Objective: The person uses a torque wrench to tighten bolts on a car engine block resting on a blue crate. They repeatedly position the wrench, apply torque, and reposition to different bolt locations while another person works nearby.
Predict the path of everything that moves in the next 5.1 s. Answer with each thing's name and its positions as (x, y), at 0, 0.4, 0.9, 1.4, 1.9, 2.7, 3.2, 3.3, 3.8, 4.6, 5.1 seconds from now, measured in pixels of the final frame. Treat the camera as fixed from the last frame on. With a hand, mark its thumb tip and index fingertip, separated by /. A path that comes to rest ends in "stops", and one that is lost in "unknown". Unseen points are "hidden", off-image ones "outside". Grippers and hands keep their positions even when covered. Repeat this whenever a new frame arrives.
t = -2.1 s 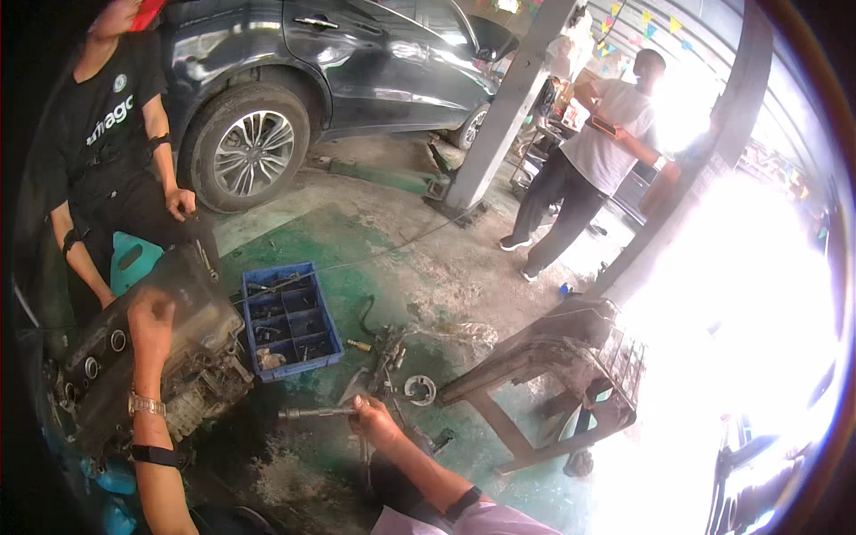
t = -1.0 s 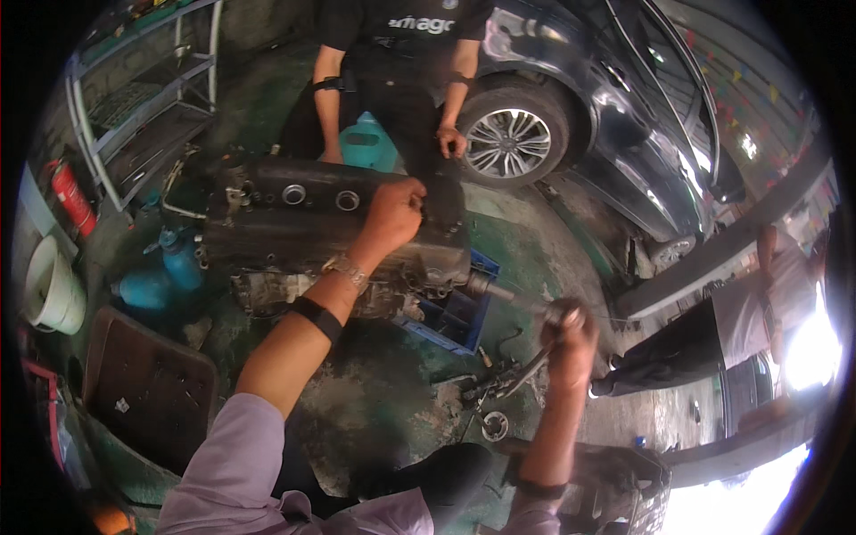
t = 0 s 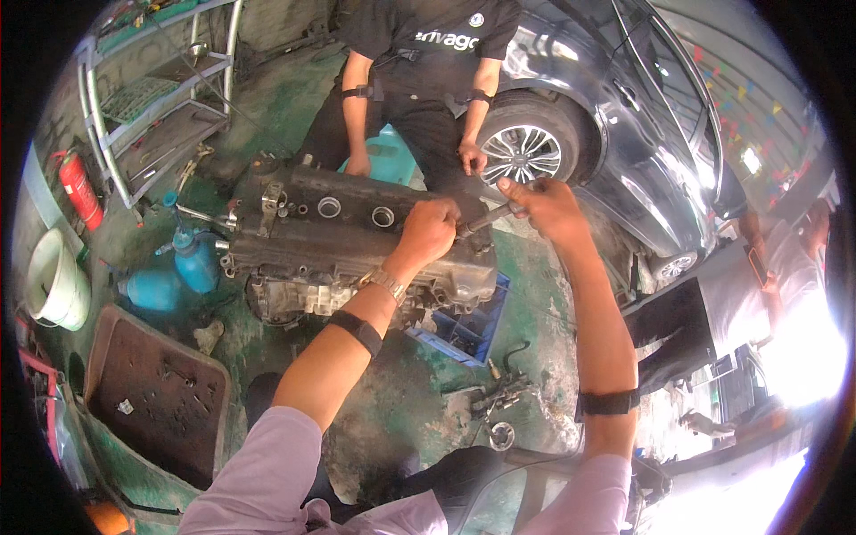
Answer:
silver ratchet torque wrench with socket extension: (519, 207) (502, 194) (491, 194) (502, 183) (523, 198) (525, 196) (520, 216) (513, 223) (520, 199) (522, 183) (523, 189)
left hand: (451, 214)/(457, 214) (452, 219)/(455, 219) (477, 229)/(462, 222) (478, 222)/(467, 222) (478, 223)/(462, 227) (474, 225)/(460, 223) (473, 225)/(459, 228) (473, 224)/(459, 227) (473, 224)/(458, 227) (475, 210)/(467, 203) (511, 191)/(502, 192)
right hand: (500, 183)/(520, 202) (482, 174)/(512, 197) (467, 178)/(504, 187) (491, 200)/(517, 168) (546, 229)/(572, 220) (540, 223)/(569, 221) (541, 312)/(559, 266) (532, 320)/(549, 269) (571, 244)/(562, 219) (555, 200)/(553, 193) (557, 215)/(554, 205)

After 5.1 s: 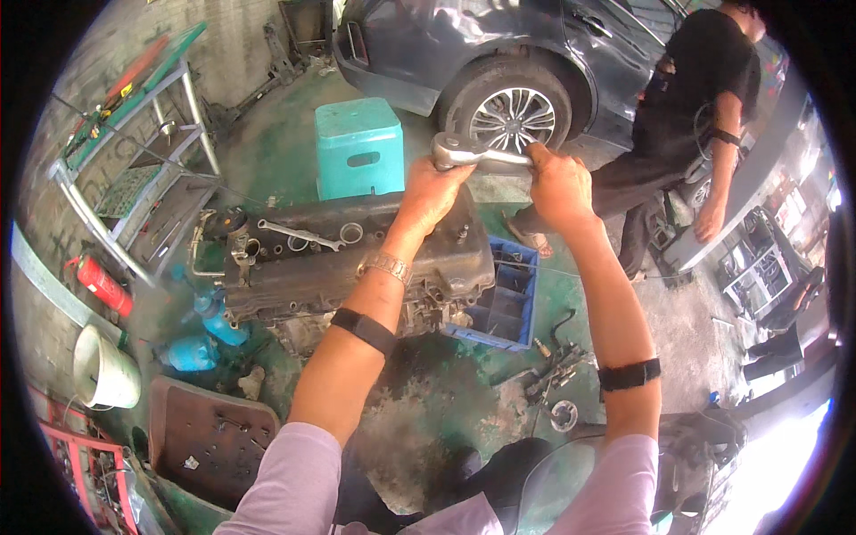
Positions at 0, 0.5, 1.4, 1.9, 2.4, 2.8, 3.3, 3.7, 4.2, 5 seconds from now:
silver ratchet torque wrench with socket extension: (490, 155) (485, 196) (500, 161) (497, 190) (493, 192) (511, 159) (505, 160) (492, 222) (486, 213) (505, 162)
left hand: (474, 162)/(467, 167) (467, 168)/(462, 173) (466, 170)/(451, 188) (460, 167)/(457, 181) (471, 169)/(468, 181) (473, 170)/(471, 181) (470, 174)/(466, 188) (473, 185)/(467, 192) (469, 181)/(463, 198) (466, 184)/(453, 199)
right hand: (540, 172)/(534, 161) (522, 295)/(532, 240) (556, 177)/(560, 169) (547, 270)/(563, 234) (546, 287)/(552, 244) (582, 175)/(574, 156) (570, 177)/(575, 164) (512, 339)/(508, 292) (511, 323)/(505, 278) (568, 183)/(569, 166)

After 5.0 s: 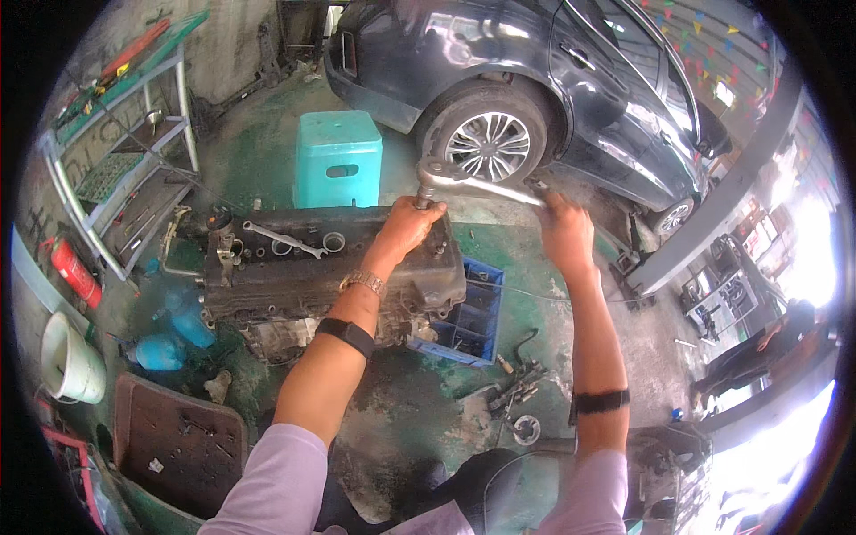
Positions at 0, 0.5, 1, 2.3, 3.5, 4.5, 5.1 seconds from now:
silver ratchet torque wrench with socket extension: (484, 186) (489, 211) (476, 214) (474, 212) (480, 251) (462, 193) (457, 193)
left hand: (446, 204)/(433, 217) (447, 202)/(435, 220) (445, 202)/(437, 217) (450, 205)/(437, 217) (408, 202)/(406, 201) (442, 202)/(434, 218) (445, 202)/(437, 218)
right hand: (540, 208)/(543, 192) (539, 278)/(545, 251) (516, 291)/(522, 249) (498, 267)/(500, 223) (424, 210)/(449, 182) (451, 201)/(476, 187) (451, 202)/(476, 187)

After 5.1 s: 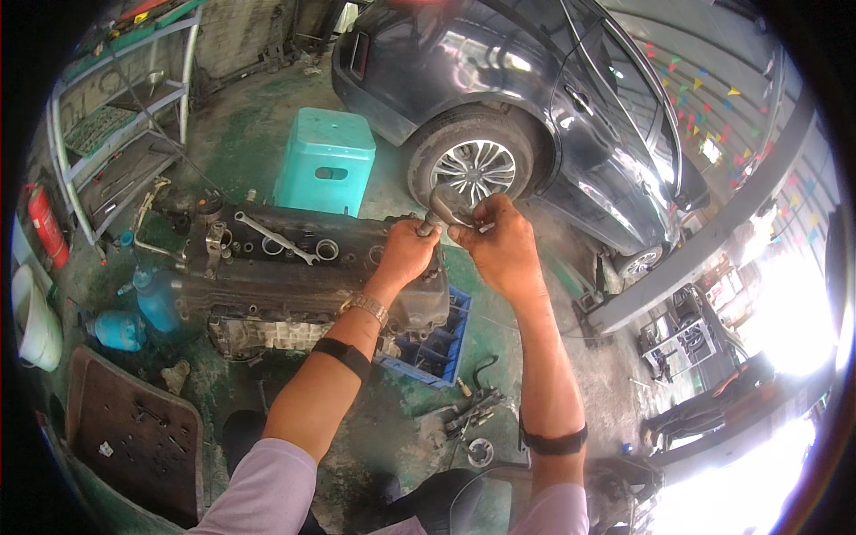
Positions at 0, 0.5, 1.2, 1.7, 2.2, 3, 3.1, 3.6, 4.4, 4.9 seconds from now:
silver ratchet torque wrench with socket extension: (457, 221) (457, 220) (423, 207) hidden hidden (448, 200) (457, 198) (430, 369) (373, 389) (398, 407)
left hand: (440, 226)/(429, 241) (440, 227)/(429, 241) (415, 234)/(413, 232) (397, 234)/(398, 243) (387, 224)/(385, 237) (437, 219)/(421, 234) (443, 218)/(427, 234) (393, 377)/(384, 370) (351, 388)/(339, 379) (366, 399)/(362, 395)
right hand: (455, 231)/(481, 220) (456, 229)/(481, 217) (429, 228)/(447, 221) unknown

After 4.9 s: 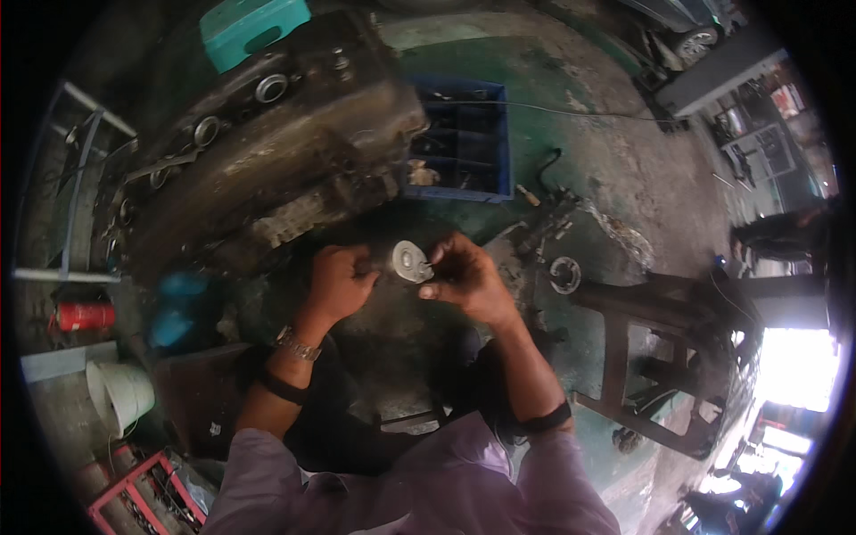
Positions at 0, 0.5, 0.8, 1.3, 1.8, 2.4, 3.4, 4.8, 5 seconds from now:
silver ratchet torque wrench with socket extension: (419, 267) (420, 289) (380, 292) (363, 280) (380, 277) (409, 281) outside outside outside
left hand: (377, 269)/(371, 265) (370, 266)/(352, 271) (350, 261)/(333, 264) (330, 250)/(324, 243) (348, 263)/(336, 242) (368, 263)/(354, 268) outside/(263, 36) (323, 1)/(313, 40) (326, 2)/(322, 36)
right hand: (420, 293)/(429, 264) (431, 284)/(410, 285) (402, 297)/(400, 294) (395, 286)/(384, 293) (404, 292)/(396, 299) (422, 290)/(404, 292) outside outside outside

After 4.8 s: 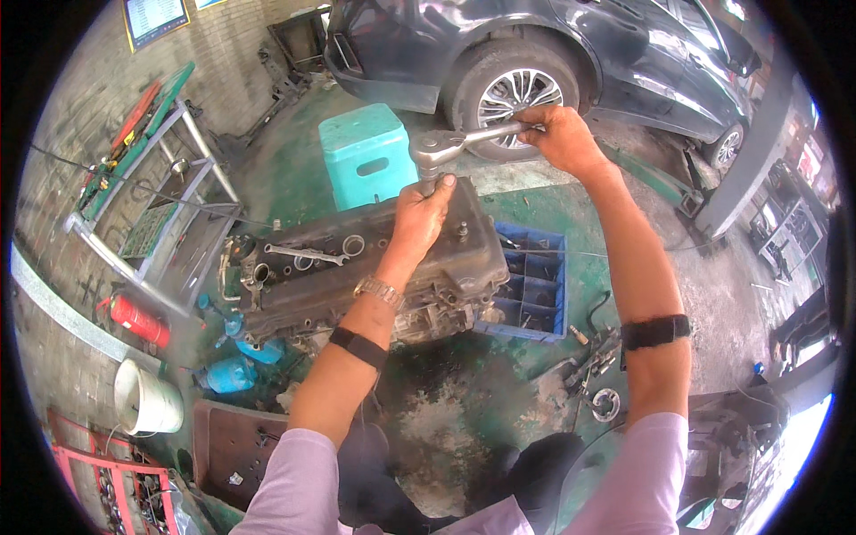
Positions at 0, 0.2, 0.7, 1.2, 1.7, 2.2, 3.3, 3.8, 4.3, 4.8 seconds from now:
silver ratchet torque wrench with socket extension: (479, 135) (476, 138) (504, 194) (508, 181) (503, 143) (505, 222) (498, 143) (489, 216) (527, 139) (535, 178)
left hand: (451, 176)/(442, 204) (452, 176)/(447, 202) (469, 178)/(463, 200) (470, 183)/(465, 193) (468, 183)/(463, 190) (471, 190)/(471, 200) (466, 169)/(463, 175) (472, 168)/(475, 164) (472, 159)/(476, 166) (479, 167)/(480, 168)
right hand: (523, 137)/(516, 119) (533, 144)/(530, 125) (549, 296)/(554, 235) (585, 243)/(572, 208) (549, 135)/(547, 128) (531, 344)/(526, 286) (559, 143)/(554, 128) (501, 368)/(498, 296) (579, 145)/(574, 128) (584, 264)/(587, 223)

